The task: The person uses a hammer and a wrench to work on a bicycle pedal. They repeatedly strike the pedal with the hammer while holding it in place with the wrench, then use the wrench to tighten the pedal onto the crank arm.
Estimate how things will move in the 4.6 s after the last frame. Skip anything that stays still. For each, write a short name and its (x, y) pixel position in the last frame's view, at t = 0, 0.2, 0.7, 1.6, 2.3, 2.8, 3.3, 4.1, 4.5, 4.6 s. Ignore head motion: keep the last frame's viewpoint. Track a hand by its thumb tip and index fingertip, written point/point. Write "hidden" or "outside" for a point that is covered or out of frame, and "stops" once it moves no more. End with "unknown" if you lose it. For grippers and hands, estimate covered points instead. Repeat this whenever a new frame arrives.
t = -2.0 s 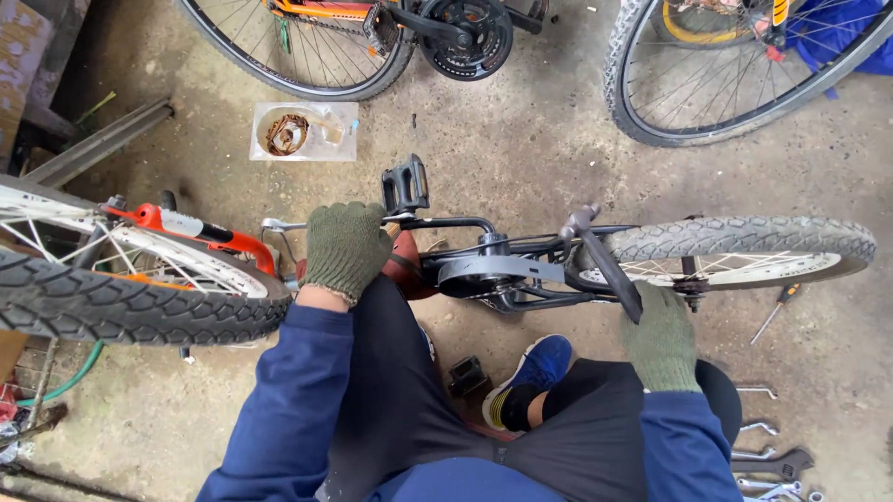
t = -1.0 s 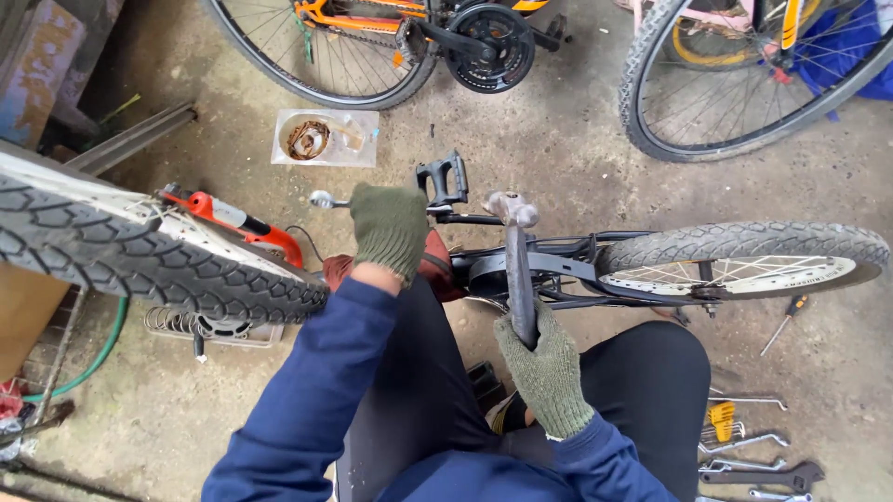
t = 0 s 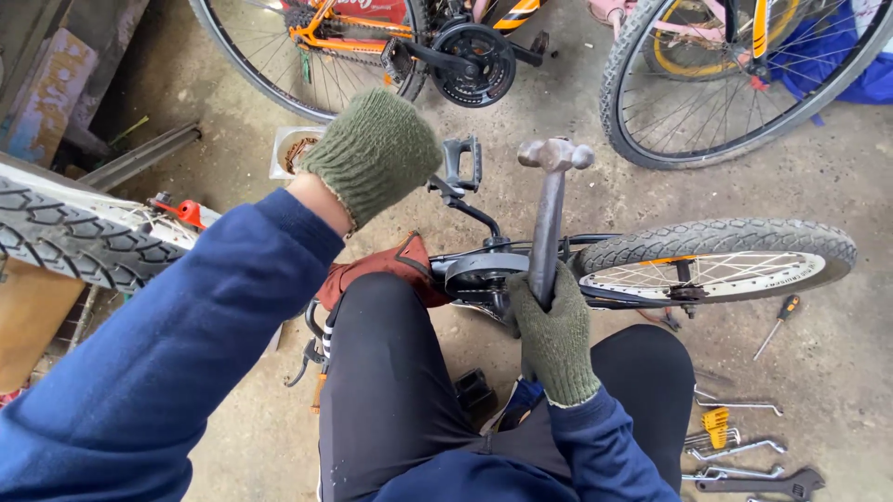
ball-peen hammer: (548, 223) (583, 226) (599, 223) (611, 213) (481, 255) (571, 208) (539, 93) (493, 107) stops
silver combination wrench: (412, 165) (422, 161) (419, 154) (416, 150) (395, 143) (411, 138) (456, 118) (416, 141) (401, 132) (408, 144)
black bicycle pedal on crank arm: (459, 165) (469, 165) (450, 153) (450, 153) (450, 153) (450, 153) (470, 150) (472, 168) (459, 170) (461, 173)
left hand: (416, 145)/(408, 163) (445, 138)/(426, 157) (417, 44)/(431, 110) (349, 52)/(383, 119) (348, 76)/(380, 140) (361, 22)/(379, 90) outside/(461, 52) (429, 95)/(443, 137) (424, 104)/(425, 134) (443, 115)/(436, 148)
right hand: (514, 281)/(526, 285) (541, 276)/(533, 273) (557, 270)/(561, 273) (546, 252)/(561, 224) (452, 291)/(468, 304) (533, 257)/(539, 242) (503, 157)/(520, 143) (462, 156)/(487, 145) (461, 152)/(486, 144) (473, 154)/(491, 141)

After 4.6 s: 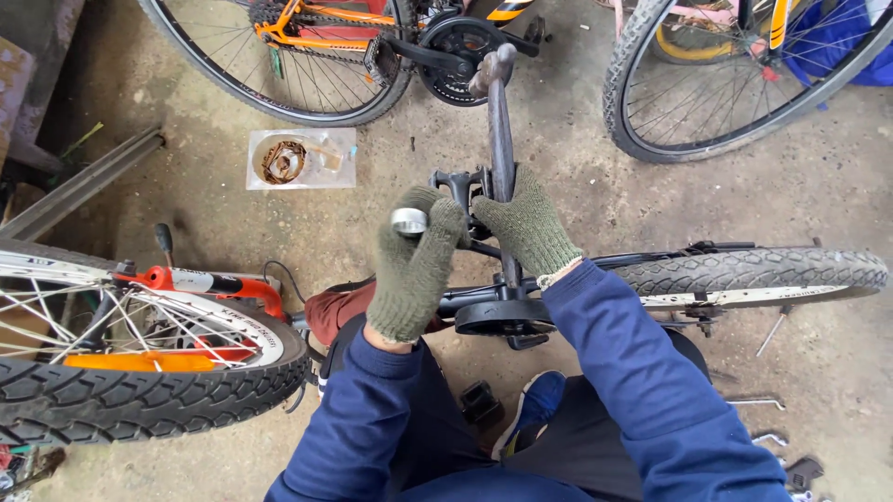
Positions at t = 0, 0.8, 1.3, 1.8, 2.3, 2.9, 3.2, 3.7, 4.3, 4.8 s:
ball-peen hammer: (501, 139) (548, 153) (544, 159) (541, 156) (533, 153) (557, 155) (575, 167) (579, 173) (582, 173) (571, 170)
silver combination wrench: (416, 224) (442, 234) (453, 231) (463, 232) (465, 242) (477, 232) (502, 242) (506, 237) (513, 236) (485, 238)
black bicycle pedal on crank arm: (460, 199) (503, 187) (520, 187) (543, 197) (532, 199) (543, 194) (565, 196) (561, 193) (564, 194) (545, 182)
left hand: (457, 190)/(448, 225) (376, 204)/(402, 251) (366, 213)/(392, 248) (358, 229)/(414, 254) (383, 237)/(427, 236) (425, 210)/(421, 192) (494, 226)/(477, 254) (490, 242)/(476, 237) (489, 246)/(478, 242) (460, 258)/(450, 231)
right hand: (479, 194)/(497, 176) (516, 193)/(535, 172) (509, 194)/(522, 179) (548, 225)/(537, 177) (550, 192)/(528, 191) (550, 183)/(542, 181) (570, 212)/(568, 207) (557, 215)/(553, 209) (567, 219)/(553, 211) (553, 200)/(536, 195)

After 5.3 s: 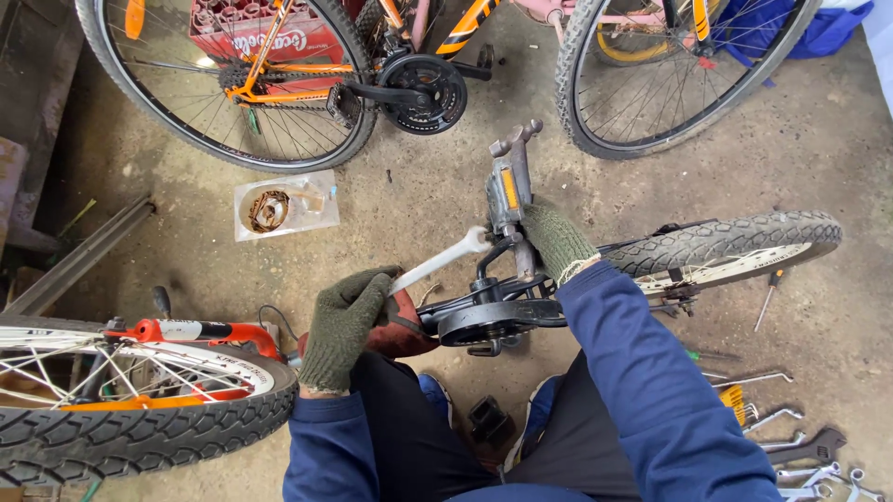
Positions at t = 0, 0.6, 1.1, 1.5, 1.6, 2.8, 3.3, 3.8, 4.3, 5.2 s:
ball-peen hammer: (522, 179) (501, 176) (499, 176) (497, 176) (497, 176) (504, 170) (514, 179) (551, 182) (659, 211) (473, 283)
silver combination wrench: (433, 265) (409, 272) (409, 270) (409, 276) (409, 276) (429, 254) (454, 250) (470, 239) stops
black bicycle pedal on crank arm: (505, 194) (479, 194) (478, 195) (480, 194) (480, 195) (492, 192) (507, 193) (525, 189) stops
left hand: (391, 275)/(397, 267) (366, 284)/(380, 270) (344, 290)/(379, 286) (354, 290)/(374, 298) (354, 288)/(374, 290) (337, 237)/(360, 226) (418, 222)/(424, 245) (432, 219)/(436, 237) (434, 220)/(438, 227) (402, 221)/(410, 193)
right hand: (533, 235)/(522, 227) (477, 209)/(476, 199) (477, 217)/(482, 200) (477, 224)/(480, 201) (479, 225)/(482, 198) (489, 220)/(486, 199) (508, 218)/(503, 209) (525, 200)/(538, 196) (613, 241)/(654, 222) (477, 352)/(497, 304)

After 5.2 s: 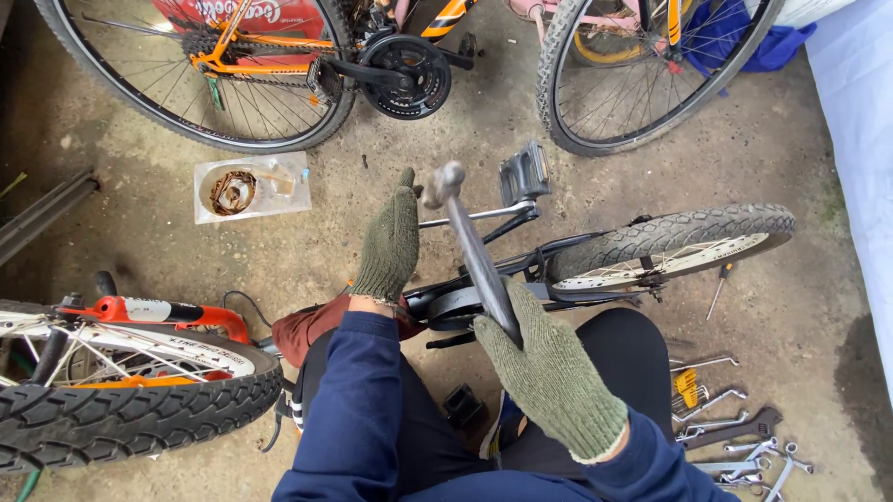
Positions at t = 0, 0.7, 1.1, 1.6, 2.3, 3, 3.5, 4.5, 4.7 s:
ball-peen hammer: (477, 258) (488, 265) (491, 260) (480, 254) (476, 270) (504, 270) (591, 257) (613, 295) (598, 306)
silver combination wrench: (472, 218) (477, 219) (479, 222) (474, 220) (472, 223) (477, 246) (374, 269) (421, 279) hidden
black bicycle pedal on crank arm: (523, 174) (523, 174) (523, 174) (523, 174) (523, 174) (517, 209) (417, 228) (441, 243) (462, 243)
left hand: (403, 196)/(408, 169) (405, 201)/(404, 170) (420, 191)/(430, 171) (408, 200)/(415, 168) (398, 209)/(392, 170) (466, 220)/(472, 227) (454, 218)/(452, 215) (429, 221)/(436, 216) (454, 244)/(468, 224)
right hand: (482, 326)/(500, 280) (492, 323)/(511, 285) (498, 310)/(519, 287) (492, 309)/(507, 288) (489, 333)/(498, 325) (517, 333)/(527, 306) (580, 329)/(583, 331) (597, 360)/(601, 357) (578, 371)/(591, 350)

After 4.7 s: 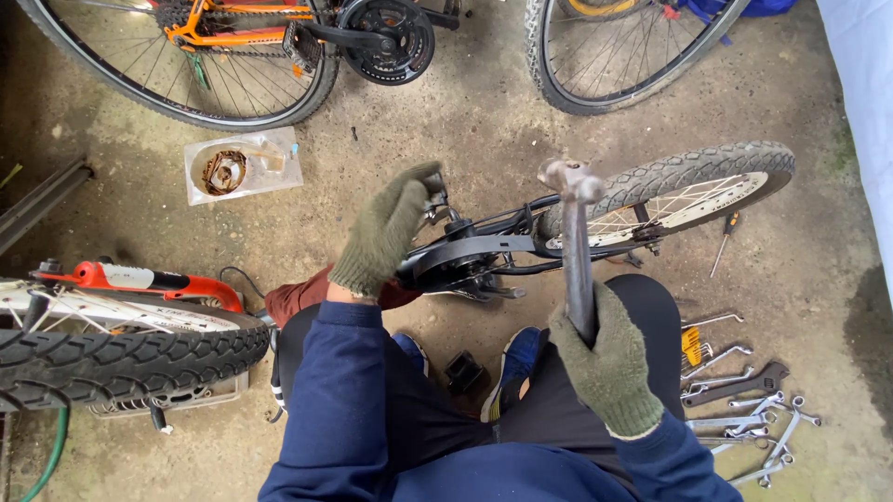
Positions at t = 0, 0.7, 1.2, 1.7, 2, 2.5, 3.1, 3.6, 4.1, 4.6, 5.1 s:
ball-peen hammer: (576, 248) (472, 278) (505, 291) (511, 323) (510, 321) (544, 343) (531, 303) (529, 305) (536, 291) stops
black bicycle pedal on crank arm: (430, 188) (465, 229) (465, 229) (465, 229) (458, 207) (475, 201) (458, 188) (448, 180) (443, 176) (446, 172) (464, 174)
left hand: (418, 186)/(437, 170) (484, 267)/(457, 223) (522, 316)/(515, 238) (446, 253)/(456, 220) (431, 194)/(438, 182) (485, 209)/(478, 187) (437, 189)/(426, 175) (433, 190)/(428, 182) (430, 193)/(431, 191) (451, 167)/(428, 180) (493, 179)/(476, 189)
right hand: (557, 314)/(571, 294) (480, 343)/(506, 299) (487, 330)/(510, 302) (509, 354)/(514, 335) (501, 349)/(515, 326) (530, 350)/(539, 351) (517, 315)/(520, 309) (529, 305)/(536, 300) (533, 309)/(534, 294) (524, 164)/(524, 146) (513, 166)/(510, 152)

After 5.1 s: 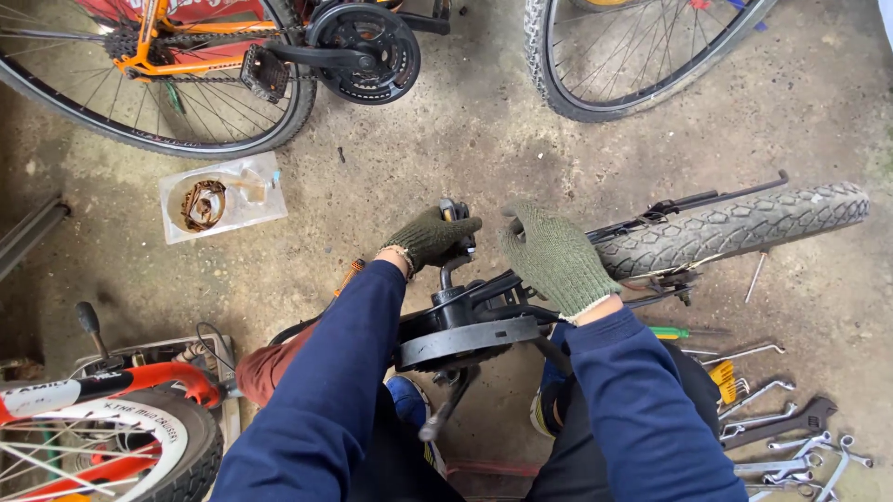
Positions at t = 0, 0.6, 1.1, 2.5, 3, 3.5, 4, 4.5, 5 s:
silver combination wrench: hidden (553, 218) (566, 205) (519, 193) (370, 214) (342, 264) (406, 242) (433, 231) (439, 241)
black bicycle pedal on crank arm: (455, 227) (498, 199) (492, 177) (392, 209) (399, 198) (419, 198) (470, 181) (442, 189) (423, 186)
left hand: (490, 229)/(471, 237) (508, 213)/(500, 203) (502, 183)/(495, 165) (389, 187)/(394, 170) (357, 194)/(398, 157) (301, 245)/(266, 207) (394, 253)/(367, 237) (425, 246)/(422, 242) (441, 233)/(431, 238)
right hand: (511, 229)/(507, 208) (515, 203)/(527, 186) (602, 149)/(627, 130) (499, 188)/(541, 144) (396, 232)/(393, 205) (409, 243)/(416, 210) (465, 191)/(509, 140) (465, 203)/(467, 176) (458, 222)/(456, 200)

